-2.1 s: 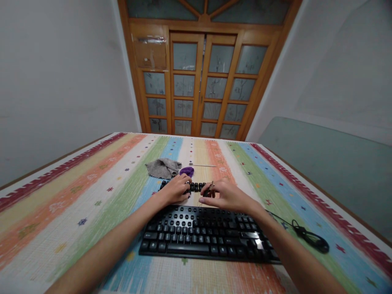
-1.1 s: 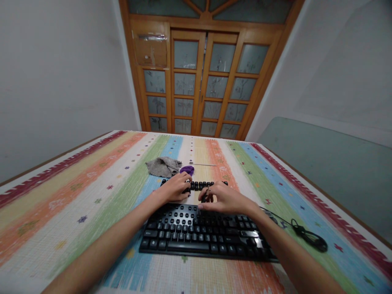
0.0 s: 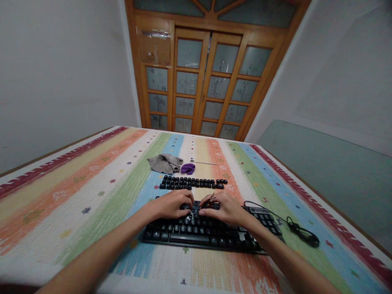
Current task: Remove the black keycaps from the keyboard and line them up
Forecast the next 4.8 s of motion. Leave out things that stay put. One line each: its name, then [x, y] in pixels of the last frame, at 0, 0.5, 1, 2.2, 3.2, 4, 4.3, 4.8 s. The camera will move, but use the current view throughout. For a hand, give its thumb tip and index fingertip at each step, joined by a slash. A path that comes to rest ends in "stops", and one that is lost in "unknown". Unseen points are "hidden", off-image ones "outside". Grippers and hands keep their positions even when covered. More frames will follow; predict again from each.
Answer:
dark metal prying tool: [209, 199] [206, 210] [206, 197] [212, 190] [220, 190] [228, 192] [228, 192] [225, 194]
black keycap: hidden hidden [194, 206] [201, 202] [202, 199] [193, 187] stops
left hand: [188, 212]/[192, 213] [189, 211]/[192, 213] [188, 211]/[192, 213] [196, 213]/[203, 198] [200, 202]/[204, 200] [194, 190]/[195, 188] stops
right hand: [199, 213]/[199, 211] [197, 218]/[196, 214] [198, 208]/[198, 210] [204, 198]/[203, 201] [210, 196]/[208, 197] [218, 197]/[216, 202] [217, 198]/[216, 202] [215, 201]/[213, 203]

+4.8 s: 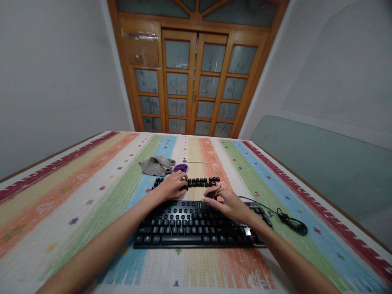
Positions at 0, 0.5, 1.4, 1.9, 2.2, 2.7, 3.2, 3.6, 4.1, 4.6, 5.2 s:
dark metal prying tool: [215, 192] [210, 198] [200, 200] [199, 194] [198, 193] [203, 190] [210, 190] [208, 195] [210, 195] [214, 194] [216, 197]
black keycap: hidden hidden hidden hidden hidden [192, 208] [193, 205] [194, 203] [193, 203] [189, 187] [188, 187]
left hand: [185, 190]/[186, 189] [185, 197]/[185, 198] [185, 211]/[189, 208] [185, 212]/[190, 208] [185, 212]/[189, 208] [185, 211]/[189, 208] [194, 213]/[197, 195] [195, 211]/[195, 201] [191, 206]/[194, 204] [191, 190]/[192, 189] [189, 190]/[190, 189]
right hand: [205, 199]/[204, 202] [200, 209]/[199, 209] [192, 212]/[194, 210] [192, 203]/[191, 204] [191, 203]/[191, 204] [196, 199]/[197, 203] [201, 200]/[197, 198] [201, 204]/[196, 201] [202, 202]/[199, 199] [205, 201]/[204, 200] [207, 204]/[206, 202]

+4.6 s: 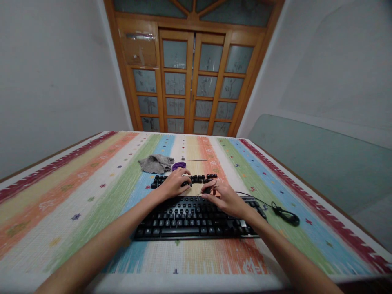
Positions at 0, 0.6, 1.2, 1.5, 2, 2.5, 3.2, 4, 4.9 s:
dark metal prying tool: [211, 189] [213, 191] [211, 193] [208, 194] [205, 197] [202, 190] [205, 186] [214, 188] [218, 187]
black keycap: hidden hidden hidden hidden hidden hidden [195, 201] [199, 200] [193, 185]
left hand: [189, 186]/[191, 185] [188, 186]/[189, 186] [190, 190]/[191, 193] [189, 206]/[194, 206] [188, 207]/[193, 208] [187, 206]/[192, 209] [187, 206]/[192, 207] [200, 206]/[200, 203] [191, 189]/[191, 186]
right hand: [203, 195]/[202, 194] [204, 198]/[203, 196] [203, 203]/[202, 202] [200, 203]/[200, 203] [198, 207]/[199, 208] [195, 198]/[197, 201] [196, 194]/[199, 200] [204, 197]/[204, 196] [208, 193]/[208, 195]

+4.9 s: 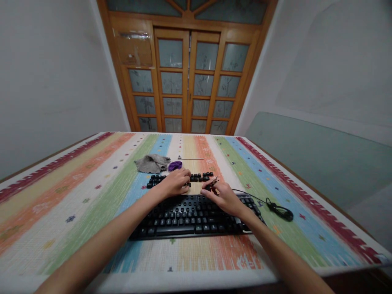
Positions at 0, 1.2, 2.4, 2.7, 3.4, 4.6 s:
dark metal prying tool: [212, 185] [213, 185] [212, 191] [209, 192] [203, 199] [210, 179]
left hand: [186, 187]/[187, 185] [189, 185]/[187, 184] [192, 201]/[189, 199] [188, 201]/[188, 201] [187, 202]/[188, 201] [197, 203]/[197, 196]
right hand: [202, 191]/[203, 193] [203, 193]/[203, 193] [204, 201]/[203, 200] [200, 202]/[201, 200] [197, 208]/[198, 206] [202, 187]/[201, 191]

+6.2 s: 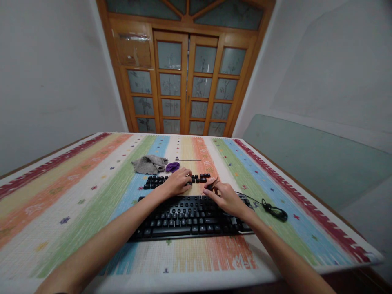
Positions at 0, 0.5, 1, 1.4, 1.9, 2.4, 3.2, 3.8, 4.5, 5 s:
dark metal prying tool: [213, 184] [214, 186] [213, 189] [213, 192] [209, 196] [210, 186] [212, 184] [213, 187] [220, 182] [221, 187]
black keycap: hidden hidden hidden hidden hidden hidden [202, 201] [201, 198] [198, 183] [195, 183]
left hand: [190, 186]/[190, 185] [190, 186]/[190, 187] [189, 186]/[190, 185] [189, 202]/[192, 200] [188, 207]/[191, 202] [188, 207]/[192, 202] [188, 207]/[191, 203] [200, 205]/[200, 200] [197, 186]/[197, 184] [194, 185]/[193, 186]
right hand: [204, 190]/[204, 192] [205, 194]/[205, 194] [205, 198]/[205, 199] [204, 202]/[204, 202] [201, 205]/[201, 204] [202, 195]/[203, 200] [203, 191]/[206, 198] [205, 195]/[204, 196] [211, 188]/[211, 191] [212, 194]/[211, 195]

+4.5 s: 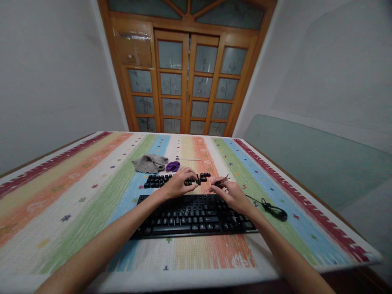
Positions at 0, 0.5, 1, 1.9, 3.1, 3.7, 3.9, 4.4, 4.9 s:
dark metal prying tool: [220, 181] [221, 186] [219, 190] [208, 197] [211, 187] [215, 184] [217, 184] stops
left hand: [197, 184]/[197, 183] [194, 185]/[193, 185] [194, 184]/[192, 185] [190, 203]/[191, 200] [190, 203]/[191, 200] [192, 201]/[194, 198] [203, 206]/[204, 200] [207, 206]/[209, 196] [203, 203]/[205, 199]
right hand: [212, 186]/[211, 189] [212, 193]/[211, 194] [211, 198]/[210, 200] [202, 206]/[205, 206] [204, 197]/[206, 199] [209, 192]/[209, 197] stops

